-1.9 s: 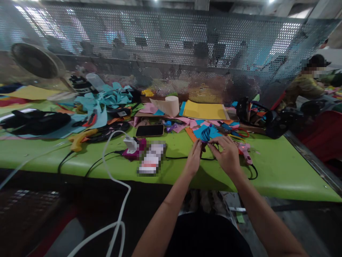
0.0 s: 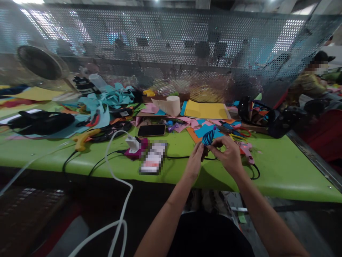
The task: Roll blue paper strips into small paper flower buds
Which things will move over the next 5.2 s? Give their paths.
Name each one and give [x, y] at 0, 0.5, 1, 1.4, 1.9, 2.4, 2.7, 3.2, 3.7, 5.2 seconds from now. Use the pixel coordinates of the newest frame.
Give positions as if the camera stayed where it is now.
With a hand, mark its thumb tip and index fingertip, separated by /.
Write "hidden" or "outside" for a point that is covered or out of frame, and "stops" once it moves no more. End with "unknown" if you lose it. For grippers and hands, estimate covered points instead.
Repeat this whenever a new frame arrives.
right hand: [210, 145]/[213, 148] [211, 145]/[215, 146] [212, 148]/[215, 148] [212, 149]/[214, 148] [212, 149]/[212, 148] [214, 151]/[214, 150] [215, 150]/[216, 149] [212, 149]/[215, 148] stops

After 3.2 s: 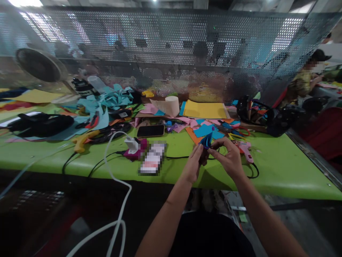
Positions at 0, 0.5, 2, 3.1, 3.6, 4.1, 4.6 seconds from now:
right hand: [210, 149]/[213, 148] [210, 148]/[213, 148] [208, 148]/[215, 149] [210, 149]/[216, 149] [210, 148]/[219, 151] stops

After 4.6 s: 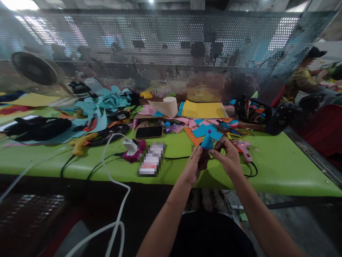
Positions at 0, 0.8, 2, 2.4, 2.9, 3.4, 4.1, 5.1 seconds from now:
left hand: [202, 146]/[204, 153] [202, 144]/[207, 153] [205, 145]/[209, 157] [203, 145]/[209, 155] stops
right hand: [209, 149]/[217, 150] [208, 149]/[216, 150] [208, 150]/[214, 147] stops

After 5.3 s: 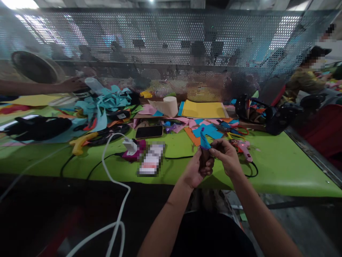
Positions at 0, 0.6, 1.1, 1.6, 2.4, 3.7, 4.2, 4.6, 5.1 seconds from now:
left hand: [203, 144]/[211, 156] [204, 147]/[208, 153] [206, 149]/[209, 149] [206, 152]/[208, 148] [206, 150]/[207, 146] [207, 152]/[206, 147] stops
right hand: [209, 150]/[213, 146] [209, 150]/[213, 145] [209, 149]/[213, 145] [213, 163]/[211, 156] [207, 162]/[205, 154] stops

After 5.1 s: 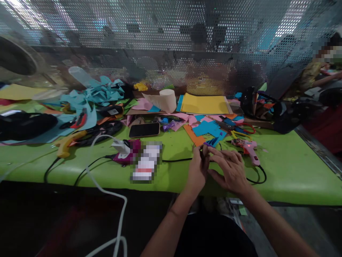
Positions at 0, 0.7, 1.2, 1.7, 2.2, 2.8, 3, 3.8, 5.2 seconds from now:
left hand: [209, 157]/[207, 149] [205, 152]/[205, 146] [206, 152]/[204, 147] [206, 153]/[204, 147] [207, 154]/[205, 147] [208, 159]/[207, 147] [208, 160]/[208, 147] [208, 157]/[207, 148] [205, 150]/[201, 143]
right hand: [209, 169]/[209, 160] [211, 168]/[210, 160] [210, 167]/[210, 158] [211, 165]/[211, 157] [211, 166]/[210, 157] [211, 165]/[210, 156] [212, 165]/[212, 155] stops

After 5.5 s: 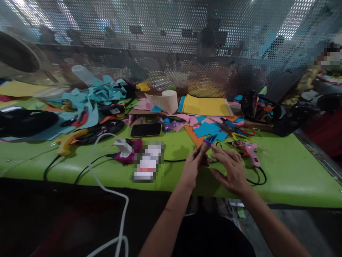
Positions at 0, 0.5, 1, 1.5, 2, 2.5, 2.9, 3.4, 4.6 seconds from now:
blue paper cone craft with black stripes: [210, 141] [206, 141] [203, 141] [205, 140] [207, 140] [209, 141] [211, 141] stops
left hand: [206, 149]/[205, 145] [209, 156]/[206, 150] [208, 158]/[205, 150] [209, 153]/[206, 148] [210, 155]/[207, 149] [210, 157]/[207, 150] [210, 160]/[208, 150] [210, 161]/[208, 149] unknown

